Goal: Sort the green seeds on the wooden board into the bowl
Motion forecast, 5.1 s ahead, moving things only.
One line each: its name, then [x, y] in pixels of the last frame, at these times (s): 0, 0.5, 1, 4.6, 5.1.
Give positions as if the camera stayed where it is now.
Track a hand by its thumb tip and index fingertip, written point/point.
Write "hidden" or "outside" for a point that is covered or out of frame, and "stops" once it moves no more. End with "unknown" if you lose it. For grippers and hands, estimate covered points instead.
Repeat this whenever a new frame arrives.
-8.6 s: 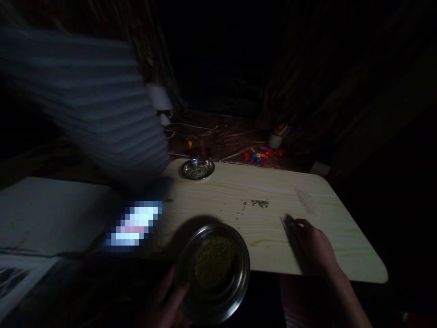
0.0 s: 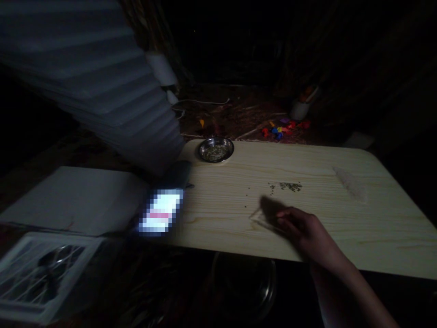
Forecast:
large steel bowl of green seeds: [244, 286] [237, 283] [231, 280] hidden hidden
small clear plastic scraper: [263, 219] [250, 215] [251, 209] [287, 187] [283, 195]
right hand: [281, 228]/[276, 224] [263, 211]/[258, 211] [264, 206]/[259, 206] [293, 189]/[289, 188] [297, 199]/[293, 199]

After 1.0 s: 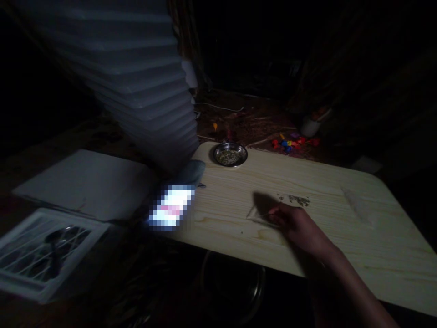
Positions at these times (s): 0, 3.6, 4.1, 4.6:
small clear plastic scraper: [259, 216] [296, 200] [291, 207] [282, 213]
right hand: [273, 216]/[267, 214] [301, 202]/[298, 201] [306, 213]/[301, 213] [296, 219]/[291, 220]

